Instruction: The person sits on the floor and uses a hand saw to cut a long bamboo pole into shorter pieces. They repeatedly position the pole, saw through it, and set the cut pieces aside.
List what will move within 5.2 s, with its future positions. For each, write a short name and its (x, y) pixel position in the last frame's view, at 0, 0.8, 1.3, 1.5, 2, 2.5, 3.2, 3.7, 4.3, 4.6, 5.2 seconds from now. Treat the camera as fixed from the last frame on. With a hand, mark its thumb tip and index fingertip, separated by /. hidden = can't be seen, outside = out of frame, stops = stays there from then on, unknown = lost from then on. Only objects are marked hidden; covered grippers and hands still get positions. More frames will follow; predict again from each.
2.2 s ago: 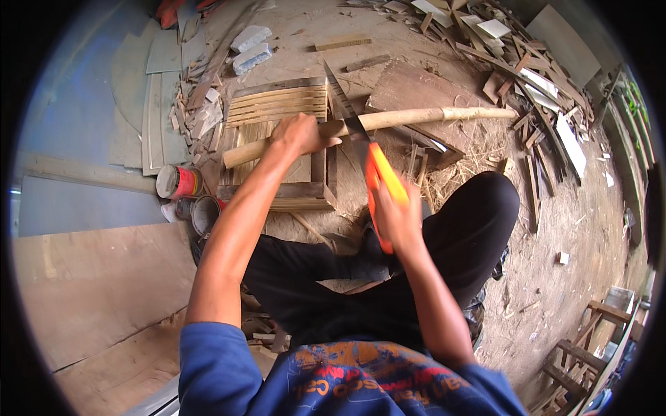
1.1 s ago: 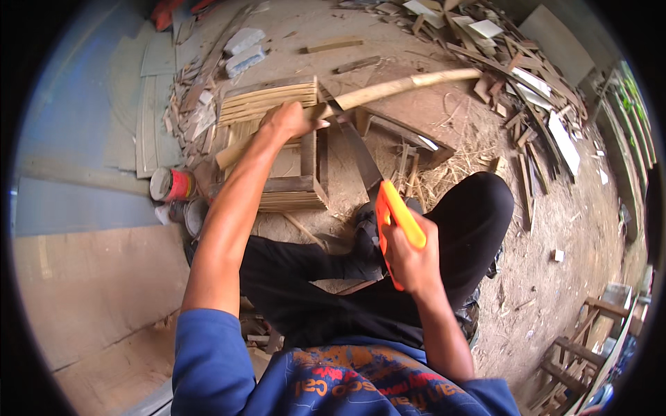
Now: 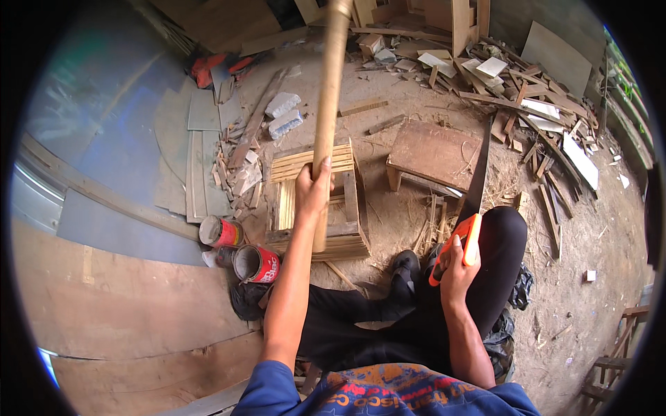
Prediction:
hand saw with orange handle: (471, 205) (460, 212) (435, 210) (433, 213) (446, 214) (444, 219) (416, 219) (425, 224) (421, 228) (418, 216) (419, 214)
long bamboo pole: (328, 109) (325, 182) (326, 178) (313, 174) (327, 191) (329, 187) stops
left hand: (331, 163)/(330, 172) (389, 145)/(378, 152) (369, 167)/(366, 167) (341, 169)/(331, 162) (382, 187)/(371, 173) (379, 182)/(378, 177) (381, 184)/(377, 180) (380, 188)/(370, 183) (379, 184)/(374, 178) (380, 174)/(376, 172) (383, 184)/(378, 180)
right hand: (456, 238)/(455, 242) (442, 254)/(445, 253) (424, 256)/(430, 248) (422, 255)/(430, 247) (429, 253)/(438, 247) (435, 255)/(440, 256) (416, 258)/(420, 261) (438, 264)/(432, 261) (420, 262)/(422, 269) (420, 251)/(421, 262) (421, 251)/(418, 260)

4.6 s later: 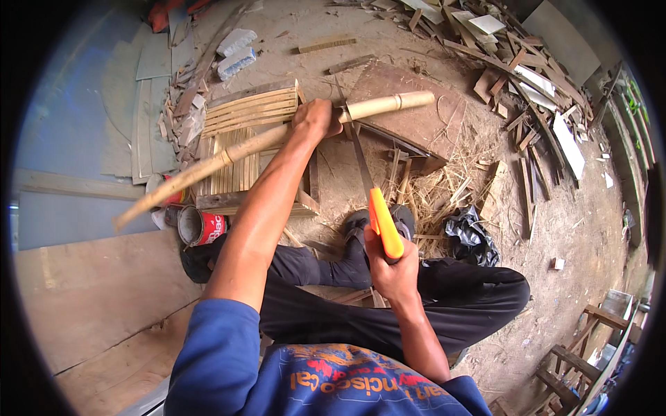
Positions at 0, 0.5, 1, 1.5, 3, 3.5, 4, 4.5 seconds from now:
hand saw with orange handle: (370, 188) (372, 186) (370, 189) (375, 216) (436, 158) (448, 161) (489, 176) (491, 184)
long bamboo pole: (273, 136) (274, 137) (274, 136) (275, 137) (271, 188) (293, 78) (425, 53) (411, 71)
wooden crate with bamboo slats: (256, 149) (256, 149) (256, 149) (256, 149) (256, 149) (256, 149) (259, 155) (267, 133)
left hand: (332, 124)/(328, 121) (335, 136)/(330, 131) (337, 138)/(331, 132) (335, 138)/(332, 133) (322, 194)/(324, 187) (354, 197)/(362, 182) (310, 159)/(293, 165) (325, 101)/(305, 123)
right hand: (369, 234)/(369, 246) (371, 233)/(367, 243) (371, 230)/(369, 244) (372, 256)/(371, 265) (401, 212)/(412, 191) (408, 211)/(423, 204) (446, 204)/(457, 200) (444, 215)/(457, 212)

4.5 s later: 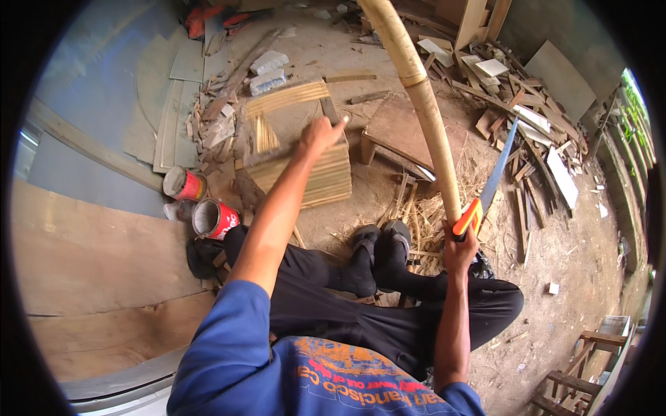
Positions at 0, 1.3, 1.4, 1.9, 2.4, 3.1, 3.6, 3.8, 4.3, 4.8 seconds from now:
hand saw with orange handle: (486, 196) (473, 177) (473, 168) (402, 128) (371, 132) (376, 210) (376, 204) (413, 186) (463, 175) (435, 174)
long bamboo pole: (424, 101) (366, 91) (359, 91) (286, 174) (301, 192) (312, 186) (311, 182) (315, 184) (314, 182) (309, 174)
wooden crate with bamboo slats: (296, 144) (275, 115) stops
left hand: (351, 121)/(331, 138) (272, 139)/(260, 115) (270, 133)/(255, 110) (290, 196)/(280, 193) (298, 202)/(297, 186) (290, 195)/(290, 186) (320, 188)/(311, 172) (333, 185)/(325, 176) (327, 186)/(319, 178) (321, 178)/(313, 170)
right hand: (446, 223)/(457, 221) (439, 214)/(450, 207) (442, 205)/(452, 197) (410, 175)/(413, 165) (389, 168)/(386, 149) (377, 240)/(381, 245) (376, 234)/(380, 243) (409, 220)/(410, 222) (454, 173)/(456, 186) (424, 173)/(422, 186)

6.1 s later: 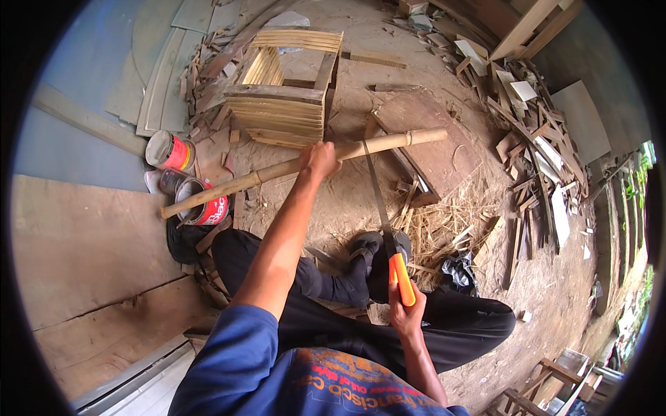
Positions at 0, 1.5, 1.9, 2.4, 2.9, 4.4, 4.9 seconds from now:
hand saw with orange handle: (390, 244) (372, 183) (363, 152) (364, 152) (362, 151) (363, 152) (362, 146)
right hand: (389, 283)/(395, 294) (374, 221)/(377, 229) (365, 191)/(370, 201) (369, 193)/(372, 203) (370, 198)/(372, 206) (370, 196)/(372, 202) (372, 191)/(373, 198)

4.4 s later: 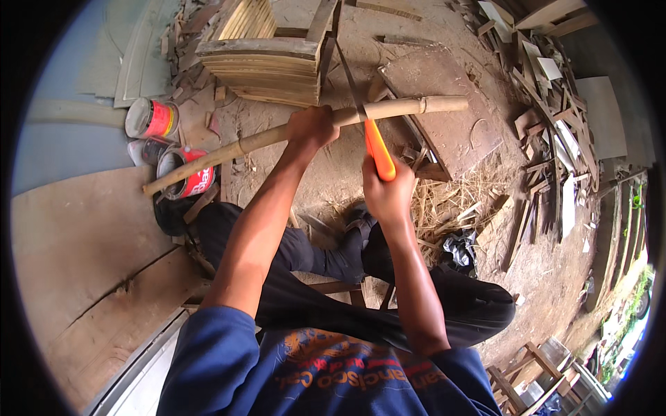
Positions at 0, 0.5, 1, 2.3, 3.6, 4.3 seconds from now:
hand saw with orange handle: (365, 120) (365, 111) (363, 110) (392, 211) (364, 109) (395, 212)
right hand: (371, 174)/(373, 181) (374, 167)/(374, 174) (371, 164)/(375, 170) (389, 249)/(391, 251) (372, 170)/(374, 173) (392, 255)/(394, 250)

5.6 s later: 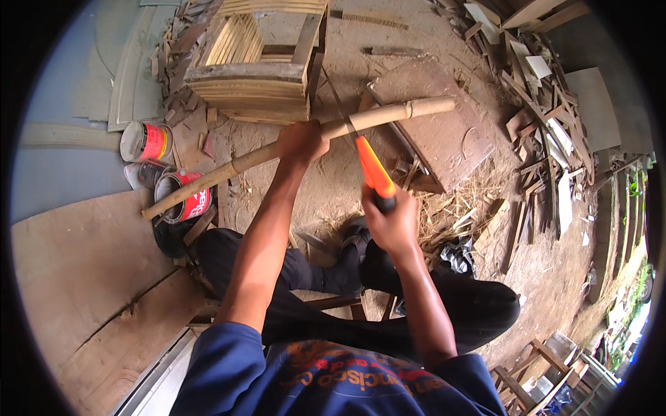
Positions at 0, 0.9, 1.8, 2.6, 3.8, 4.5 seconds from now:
hand saw with orange handle: (357, 139) (388, 220) (386, 218) (356, 151) (365, 166) (386, 207)
right hand: (368, 207)/(371, 203) (387, 264)/(387, 262) (386, 267)/(388, 269) (364, 216)/(368, 211) (368, 220)/(373, 219) (389, 250)/(389, 252)

